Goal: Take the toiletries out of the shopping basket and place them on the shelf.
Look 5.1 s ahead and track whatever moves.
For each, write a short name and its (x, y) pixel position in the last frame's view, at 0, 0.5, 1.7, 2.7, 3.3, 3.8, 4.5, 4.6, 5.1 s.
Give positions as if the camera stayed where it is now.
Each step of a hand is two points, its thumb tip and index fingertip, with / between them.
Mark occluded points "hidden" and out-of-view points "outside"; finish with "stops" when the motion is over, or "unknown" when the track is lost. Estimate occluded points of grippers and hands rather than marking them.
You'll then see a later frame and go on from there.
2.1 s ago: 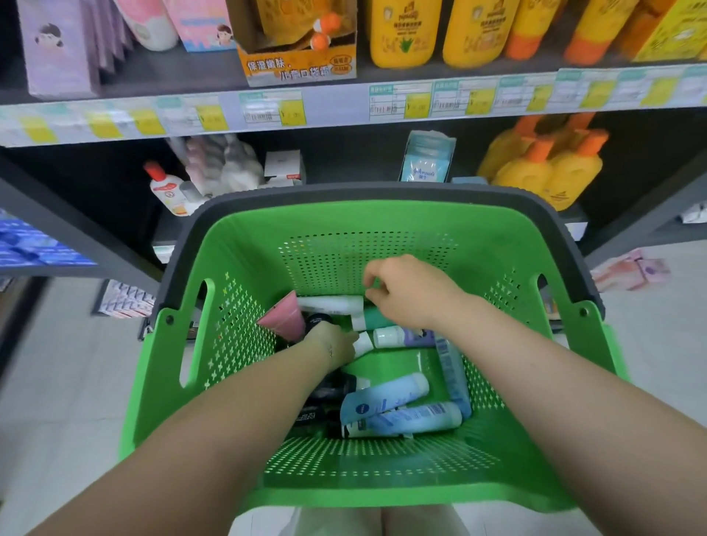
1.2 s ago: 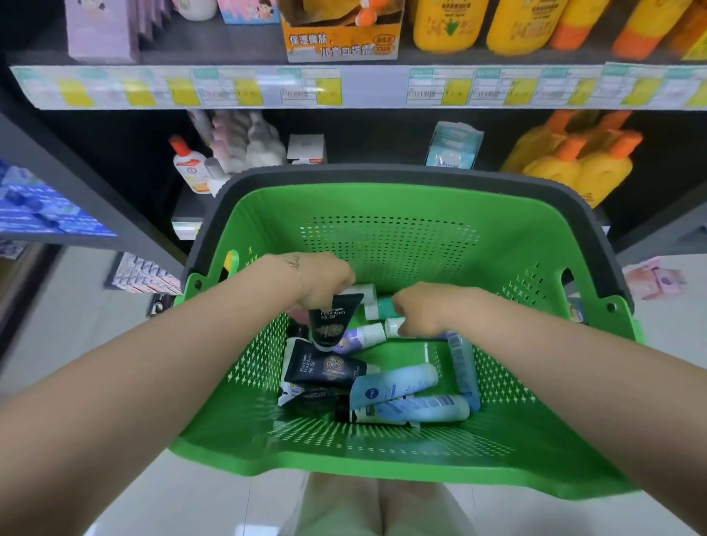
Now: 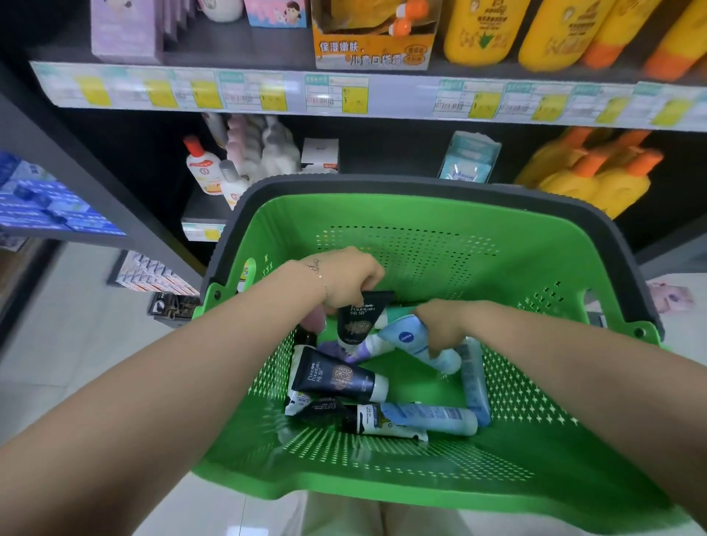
navy Pure Fountain tube: (360, 318) (371, 264) outside hidden hidden hidden hidden hidden hidden
light blue Nivea tube: (418, 341) (446, 257) hidden hidden hidden hidden hidden hidden hidden
left hand: (356, 297)/(357, 290) (374, 234)/(363, 227) unknown
right hand: (430, 358)/(414, 325) (446, 276)/(434, 249) unknown

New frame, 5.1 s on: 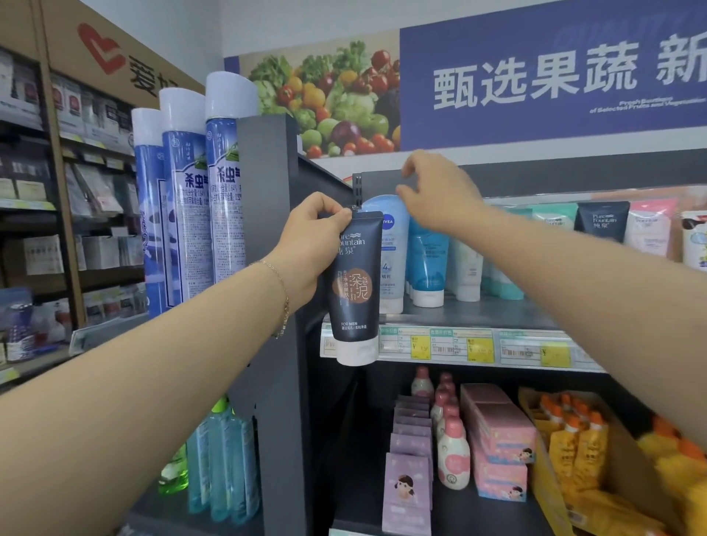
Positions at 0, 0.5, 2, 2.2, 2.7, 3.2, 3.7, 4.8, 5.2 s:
navy Pure Fountain tube: (356, 287) (357, 277) (411, 259) (466, 256) (601, 247) (629, 226) (594, 228) (590, 254) (589, 252)
left hand: (347, 213)/(345, 219) (348, 202)/(345, 209) (411, 179)/(408, 186) (476, 171)/(477, 177) (683, 143)/(661, 134) (704, 252)/(660, 228) (642, 247)/(614, 225) (631, 266)/(609, 263) (659, 253)/(650, 248)
right hand: (398, 183)/(404, 175) (387, 191)/(378, 196) (460, 239)/(445, 217) (502, 248)/(495, 220) (666, 243)/(661, 214) (698, 216)/outside (647, 229)/(649, 210) (639, 260)/(645, 251) (683, 248)/(691, 250)

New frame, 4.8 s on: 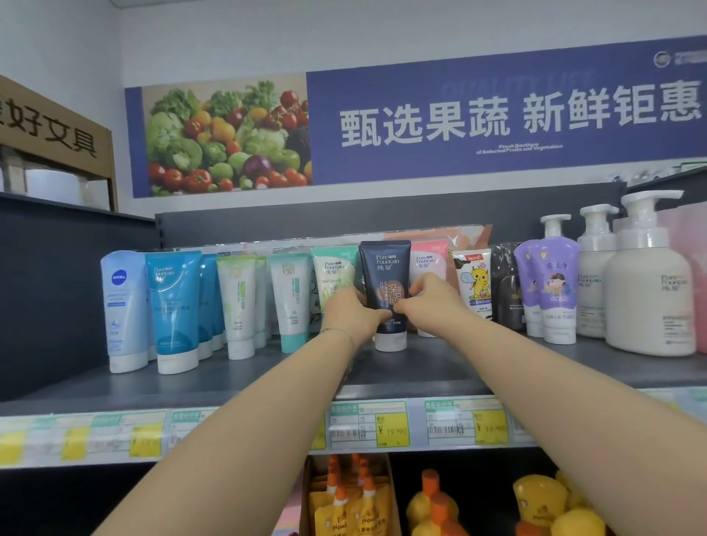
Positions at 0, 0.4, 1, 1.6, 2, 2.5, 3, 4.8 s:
left hand: (390, 310)/(373, 307) (381, 301)/(377, 295) (378, 474)/(381, 422) outside outside outside unknown
right hand: (395, 304)/(405, 293) (395, 295)/(398, 298) (381, 462)/(392, 443) outside outside outside outside unknown

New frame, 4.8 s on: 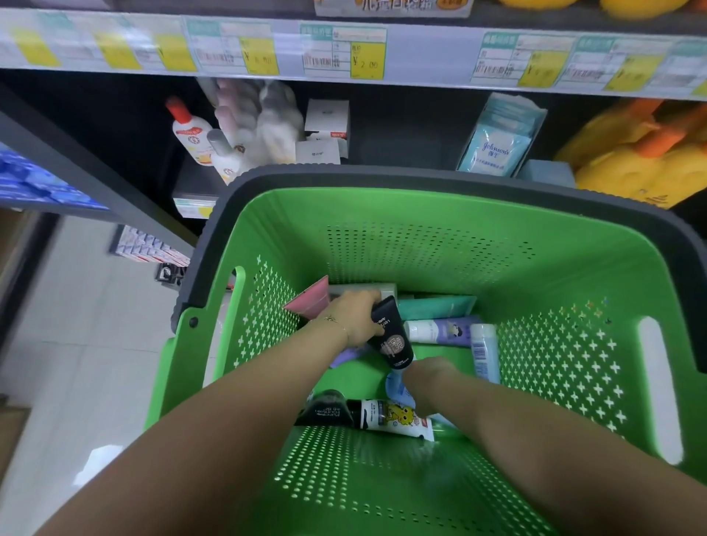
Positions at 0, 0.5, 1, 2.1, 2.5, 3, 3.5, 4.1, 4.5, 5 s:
light blue Nivea tube: hidden (448, 409) (438, 338) hidden hidden hidden hidden hidden hidden hidden
left hand: (382, 328)/(379, 311) (374, 344)/(369, 315) (390, 322)/(383, 307) outside unknown

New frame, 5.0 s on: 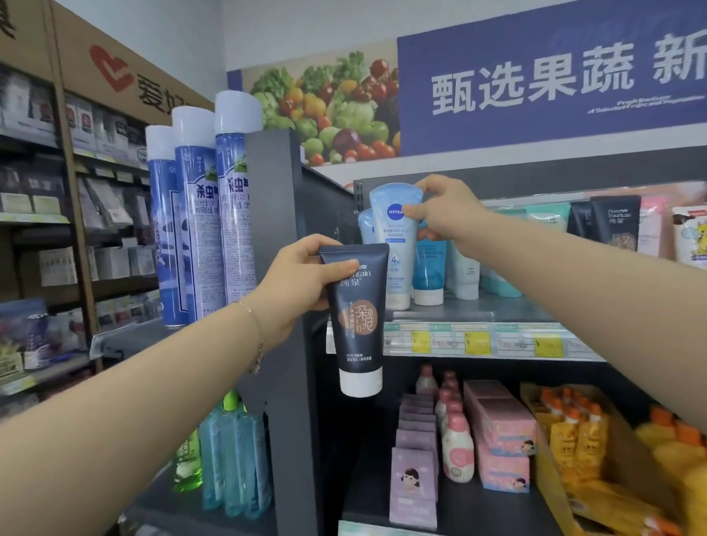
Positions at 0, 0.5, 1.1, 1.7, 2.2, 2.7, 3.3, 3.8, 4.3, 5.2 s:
navy Pure Fountain tube: (358, 318) (355, 303) (351, 302) (380, 284) (477, 260) (600, 242) (625, 237) (605, 249) (617, 248) (617, 258)
light blue Nivea tube: (397, 243) (382, 246) (383, 249) (394, 235) stops
left hand: (358, 264)/(350, 253) (351, 249)/(342, 239) (348, 249)/(339, 239) (381, 232)/(374, 222) (496, 201)/(484, 188) (649, 236)/(596, 224) (662, 246)/(634, 236) (643, 257)/(608, 241) (643, 252)/(614, 237) outside
right hand: (406, 209)/(412, 200) (387, 222)/(389, 212) (402, 231)/(400, 215) (409, 271)/(409, 269) (498, 267)/(495, 257) (634, 240)/(626, 231) (670, 231)/(663, 221) (647, 263)/(647, 237) (665, 251)/(675, 238) outside

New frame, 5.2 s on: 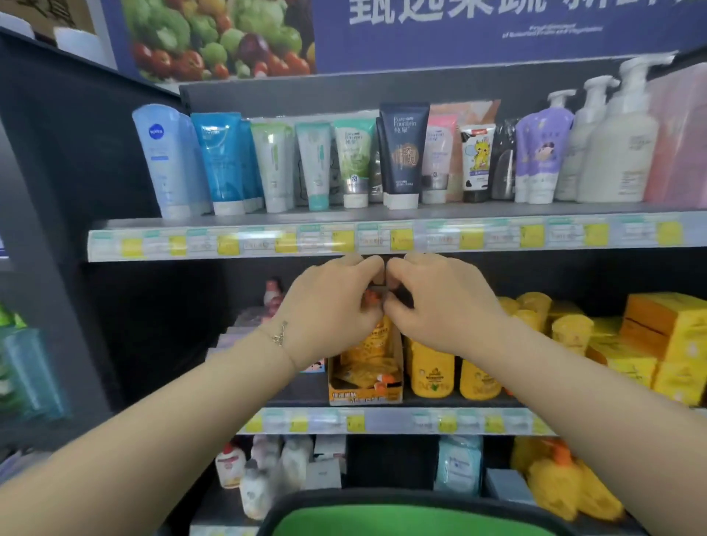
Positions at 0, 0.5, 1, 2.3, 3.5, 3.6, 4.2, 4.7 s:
left hand: (385, 296)/(384, 286) (388, 436)/(384, 411) outside/(391, 526) outside outside outside outside outside
right hand: (378, 286)/(385, 280) (389, 418)/(396, 408) outside/(414, 535) outside outside outside outside outside

